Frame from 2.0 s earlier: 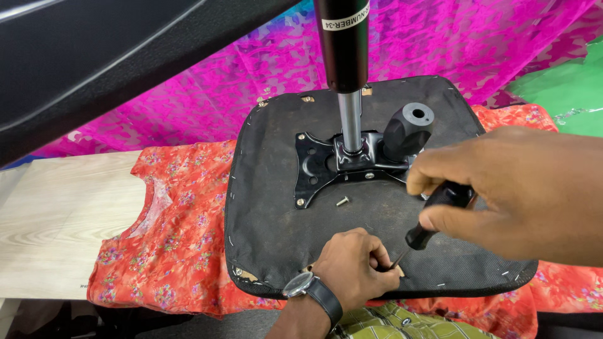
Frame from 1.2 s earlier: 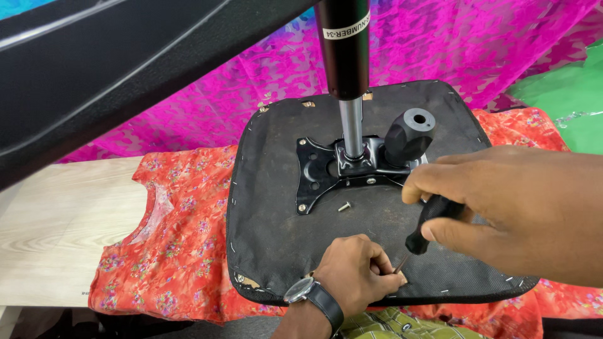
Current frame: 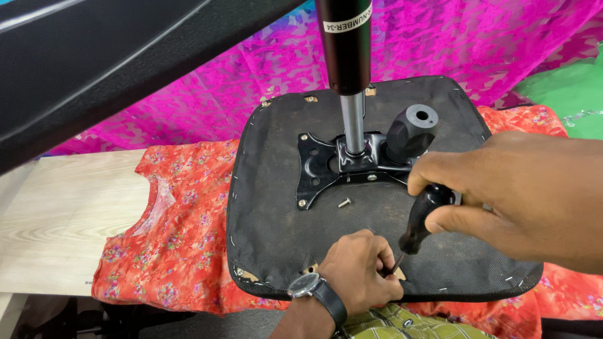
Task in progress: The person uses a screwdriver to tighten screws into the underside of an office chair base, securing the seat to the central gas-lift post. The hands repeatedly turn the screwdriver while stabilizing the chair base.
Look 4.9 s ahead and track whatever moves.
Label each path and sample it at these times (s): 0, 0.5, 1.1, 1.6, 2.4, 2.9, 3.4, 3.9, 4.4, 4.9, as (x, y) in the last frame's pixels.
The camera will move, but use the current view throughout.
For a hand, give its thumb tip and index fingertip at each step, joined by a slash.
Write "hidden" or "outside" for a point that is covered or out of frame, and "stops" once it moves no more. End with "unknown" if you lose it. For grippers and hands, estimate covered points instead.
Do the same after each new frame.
black-handled screwdriver: (417, 227) (425, 233) (415, 230) (409, 230) (411, 227) (401, 232) (411, 223) (423, 226) (410, 224) (406, 237)
left hand: (399, 288)/(382, 275) (400, 282)/(378, 279) (402, 284)/(383, 274) (402, 286)/(388, 280) (400, 284)/(396, 276) (400, 281)/(385, 277) (402, 283)/(388, 277) (403, 280)/(395, 272) stops
right hand: (441, 222)/(433, 198) (417, 205)/(503, 220) (434, 220)/(427, 199) (401, 215)/(471, 223) (437, 221)/(416, 199) (396, 221)/(433, 213) (404, 197)/(475, 210) (407, 182)/(488, 206) (424, 224)/(406, 196) (403, 230)/(440, 208)

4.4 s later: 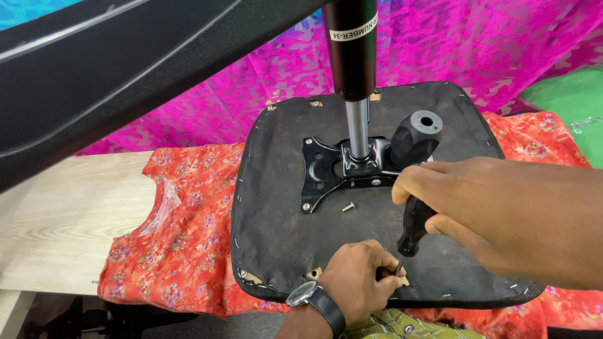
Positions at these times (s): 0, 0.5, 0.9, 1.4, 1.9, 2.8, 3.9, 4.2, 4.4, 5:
black-handled screwdriver: (414, 230) (409, 243) (418, 240) (436, 233) (425, 236) (429, 241) (415, 222) (419, 229) (424, 232) (423, 227)
left hand: (400, 283)/(395, 280) (404, 285)/(394, 276) (403, 285)/(394, 274) (405, 278)/(403, 266) (403, 282)/(400, 270) (413, 286)/(397, 272) (397, 304)/(395, 252) (407, 296)/(392, 258) (414, 278)/(401, 270) (406, 276)/(403, 271)
right hand: (428, 230)/(410, 202) (406, 236)/(444, 215) (418, 223)/(474, 219) (439, 210)/(452, 213) (440, 255)/(440, 228) (428, 222)/(480, 239) (421, 224)/(436, 183) (420, 208)/(469, 203) (426, 206)/(480, 209) (434, 240)/(426, 212)

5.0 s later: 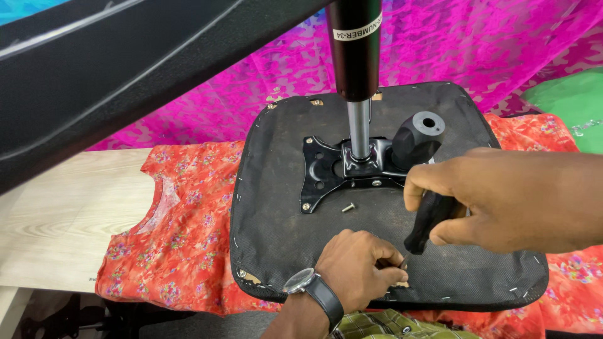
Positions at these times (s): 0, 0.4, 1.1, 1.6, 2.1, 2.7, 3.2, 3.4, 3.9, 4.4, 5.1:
black-handled screwdriver: (422, 229) (416, 226) (427, 232) (420, 223) (416, 226) (439, 234) (427, 234) (418, 229) (415, 226) (427, 230) (422, 229)
left hand: (404, 278)/(401, 272) (402, 293)/(396, 270) (407, 284)/(395, 275) (404, 280)/(401, 279) (400, 297)/(397, 264) (409, 289)/(394, 278) (405, 286)/(399, 275) (400, 287)/(398, 279) (391, 283)/(395, 270) (397, 287)/(394, 276) (397, 290)/(395, 278)
right hand: (433, 242)/(425, 214) (419, 231)/(438, 207) (429, 213)/(485, 234) (428, 226)/(423, 203) (420, 220)/(454, 202) (509, 247)/(458, 208) (433, 225)/(434, 200) (432, 229)/(418, 195) (424, 215)/(450, 184) (427, 206)/(483, 210) (416, 217)/(462, 216)

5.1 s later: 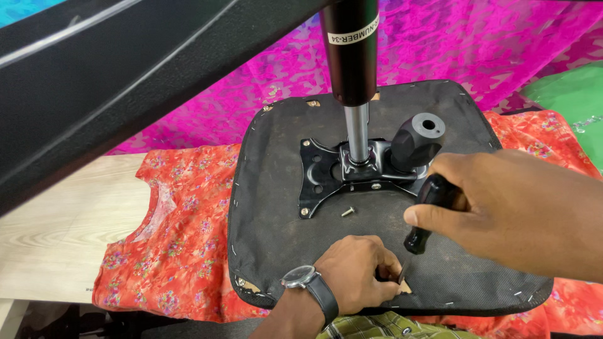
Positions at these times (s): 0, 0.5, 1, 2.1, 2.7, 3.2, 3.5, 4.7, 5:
black-handled screwdriver: (421, 231) (411, 235) (407, 235) (399, 255) (399, 231) (401, 235) (411, 231) (410, 230) (402, 233)
left hand: (397, 292)/(395, 280) (395, 294)/(397, 286) (390, 287)/(390, 281) (392, 288)/(394, 282) (404, 289)/(402, 271) (404, 277)/(399, 273) (415, 287)/(392, 273) (428, 265)/(387, 244) (390, 259)/(390, 246)
right hand: (414, 219)/(461, 217) (413, 239)/(428, 229) (417, 240)/(435, 231) (396, 239)/(404, 229) (413, 216)/(403, 191) (380, 213)/(446, 224) (399, 204)/(422, 196) (426, 223)/(399, 174) (417, 227)/(389, 218)

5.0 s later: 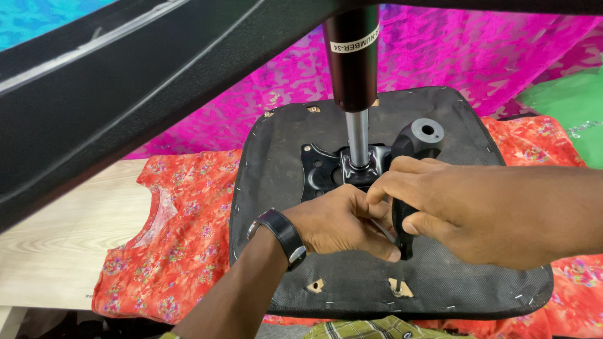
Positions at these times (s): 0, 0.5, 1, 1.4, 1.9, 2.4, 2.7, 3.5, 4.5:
left hand: (393, 259)/(392, 246) (408, 263)/(388, 251) (424, 255)/(402, 244) (399, 275)/(388, 261) (431, 258)/(395, 235) (407, 269)/(398, 257) (408, 266)/(400, 254) (399, 255)/(415, 239) (409, 269)/(404, 255)
right hand: (419, 227)/(391, 218) (398, 216)/(415, 197) (409, 220)/(408, 214) (417, 246)/(362, 247) (421, 218)/(432, 206) (424, 242)/(406, 246) (397, 243)/(396, 233) (432, 220)/(414, 223) (428, 237)/(415, 231)

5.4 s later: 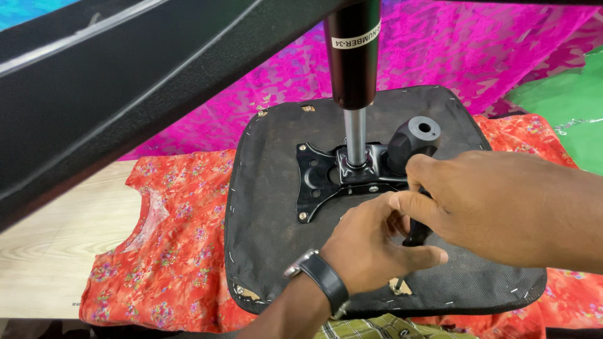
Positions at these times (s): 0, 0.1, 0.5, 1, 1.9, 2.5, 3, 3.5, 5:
left hand: (437, 262)/(404, 235) (434, 268)/(436, 243) (407, 256)/(416, 244) (432, 253)/(403, 230) (426, 265)/(403, 229) (416, 257)/(418, 247) (438, 262)/(400, 239) (410, 272)/(426, 252) (425, 267)/(388, 243)
right hand: (416, 211)/(443, 207) (425, 240)/(402, 214) (417, 237)/(371, 225) (423, 198)/(450, 196) (408, 199)/(441, 204) (432, 222)/(389, 209) (400, 202)/(442, 212) (435, 241)/(394, 240) (401, 207)/(435, 216)

